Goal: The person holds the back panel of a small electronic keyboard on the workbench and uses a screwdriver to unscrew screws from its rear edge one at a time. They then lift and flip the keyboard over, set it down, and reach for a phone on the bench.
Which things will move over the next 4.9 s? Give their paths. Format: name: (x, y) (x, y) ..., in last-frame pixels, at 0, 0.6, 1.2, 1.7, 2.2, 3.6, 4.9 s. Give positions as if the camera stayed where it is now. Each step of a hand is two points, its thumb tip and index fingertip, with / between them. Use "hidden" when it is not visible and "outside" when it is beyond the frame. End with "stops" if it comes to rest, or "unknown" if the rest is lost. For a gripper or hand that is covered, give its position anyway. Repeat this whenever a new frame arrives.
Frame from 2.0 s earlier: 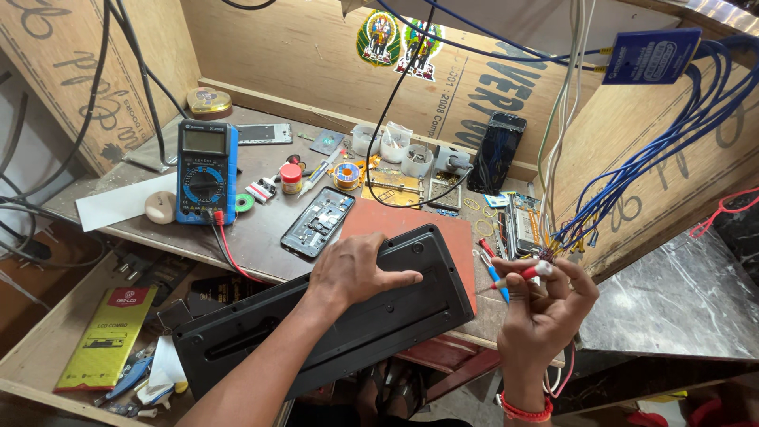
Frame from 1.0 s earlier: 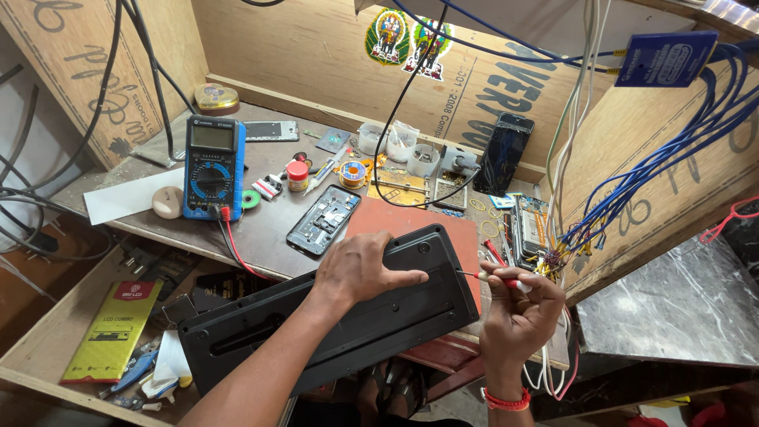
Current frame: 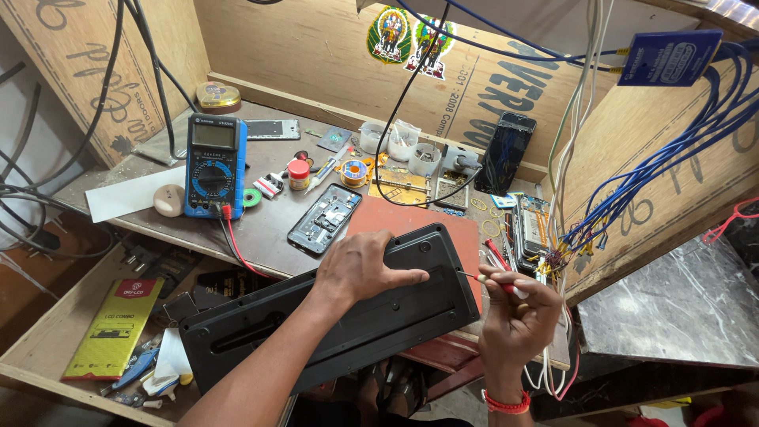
right hand: (489, 280)/(519, 282) (490, 280)/(519, 285) (486, 280)/(513, 283) (486, 281)/(514, 286) (485, 280)/(513, 284) (483, 278)/(506, 281) (485, 276)/(501, 277)

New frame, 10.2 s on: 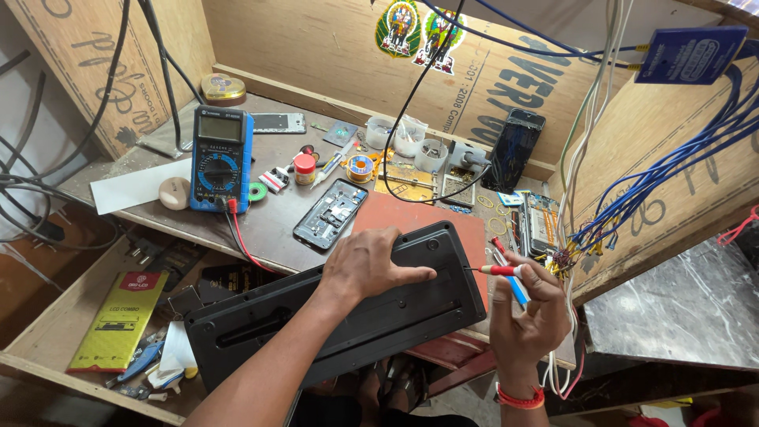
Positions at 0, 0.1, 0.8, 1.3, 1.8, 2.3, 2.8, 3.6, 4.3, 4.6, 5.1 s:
red screwdriver with white cap: (497, 270) (493, 270) (487, 275) (477, 286) (487, 282) (486, 276) (481, 271) (482, 277) (480, 276) (484, 274) (501, 280)
right hand: (503, 277)/(522, 274) (501, 275)/(516, 272) (491, 275)/(507, 281) (471, 286)/(487, 294) (479, 282)/(504, 292) (484, 285)/(505, 291) (472, 280)/(495, 284) (468, 273)/(495, 286) (477, 279)/(499, 288) (474, 281)/(502, 291) (502, 280)/(536, 292)

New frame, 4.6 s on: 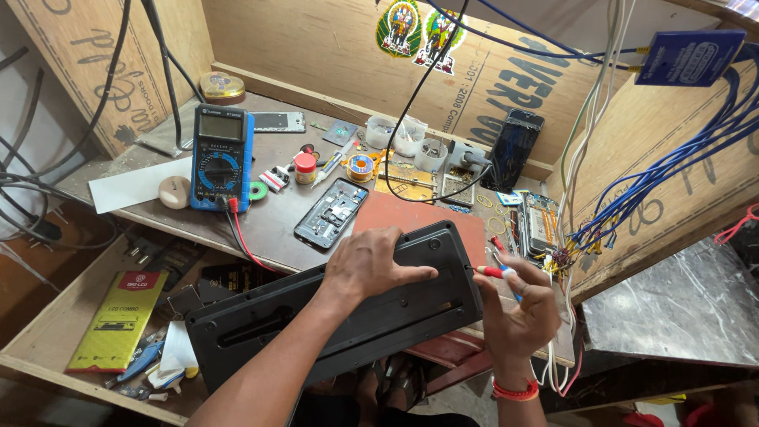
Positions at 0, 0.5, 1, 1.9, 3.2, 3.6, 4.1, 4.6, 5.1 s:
black electronic keyboard: (336, 317) (336, 315) (336, 314) (338, 312) (361, 319) stops
red screwdriver with white cap: (490, 272) (506, 278) (512, 273) (507, 260) (495, 262) (497, 259) (499, 268) (495, 269) (492, 268)
left hand: (435, 276)/(388, 254) (436, 277)/(390, 254) (435, 277)/(388, 254) (436, 282)/(391, 254) (455, 290)/(414, 247) (457, 284)/(427, 231) (452, 285)/(426, 227) (459, 332)/(488, 244) (465, 325)/(481, 247)
right hand: (479, 278)/(508, 288) (507, 278)/(540, 289) (520, 270)/(544, 280) (513, 257)/(538, 269) (470, 262)/(465, 259) (481, 263)/(470, 254) (479, 268)/(470, 256) stops

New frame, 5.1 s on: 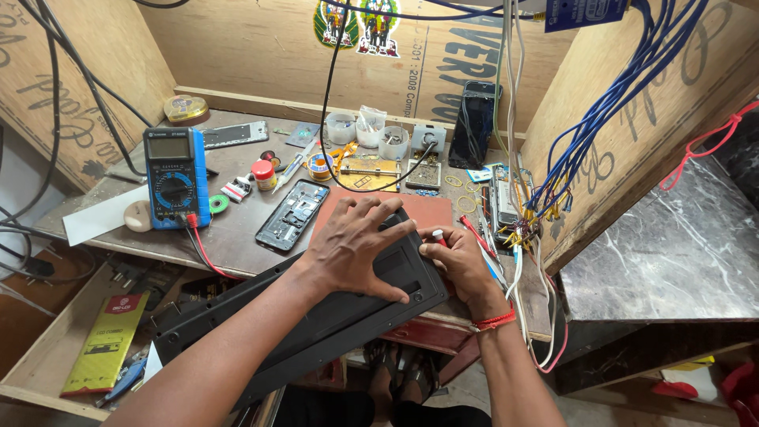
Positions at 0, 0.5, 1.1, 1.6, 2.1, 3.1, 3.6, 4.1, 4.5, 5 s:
black electronic keyboard: (301, 313) (298, 315) (299, 318) (301, 315) (299, 314) (284, 318) stops
red screwdriver with white cap: (441, 243) (443, 244) (446, 245) (448, 243) (440, 239) (446, 226) (402, 211) (378, 217) (384, 223) (384, 224)
left hand: (403, 304)/(411, 223) (413, 288)/(411, 222) (411, 293)/(411, 235) (415, 287)/(395, 200) (399, 280)/(351, 223) (390, 281)/(345, 214) stops
right hand: (423, 248)/(416, 238) (421, 247)/(415, 240) (424, 253)/(414, 239) (426, 245)/(413, 234) (431, 234)/(414, 229) (457, 222)/(490, 222) (404, 211)/(426, 212) (377, 217)/(392, 220) (392, 226)/(400, 231) (395, 225)/(400, 229)

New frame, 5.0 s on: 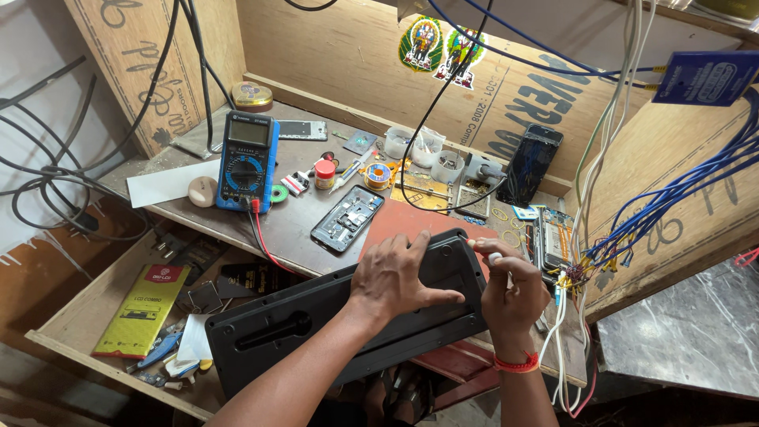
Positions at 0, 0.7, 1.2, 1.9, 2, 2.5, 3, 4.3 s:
black electronic keyboard: (356, 320) (355, 320) (356, 321) (351, 320) (351, 322) (349, 325) (359, 324) (294, 401)
red screwdriver with white cap: (480, 250) (477, 254) (476, 254) (556, 269) (540, 270) (496, 301) (550, 356) outside
left hand: (460, 305)/(421, 234) (459, 305)/(420, 238) (459, 306)/(420, 237) (459, 308)/(420, 234) (459, 309)/(421, 235) (458, 317)/(427, 244) (480, 394)/(468, 281) outside
right hand: (490, 253)/(498, 259) (468, 253)/(489, 267) (468, 254)/(490, 268) (555, 254)/(575, 265) (530, 257)/(544, 254) (463, 322)/(463, 289) (488, 374)/(511, 332) outside

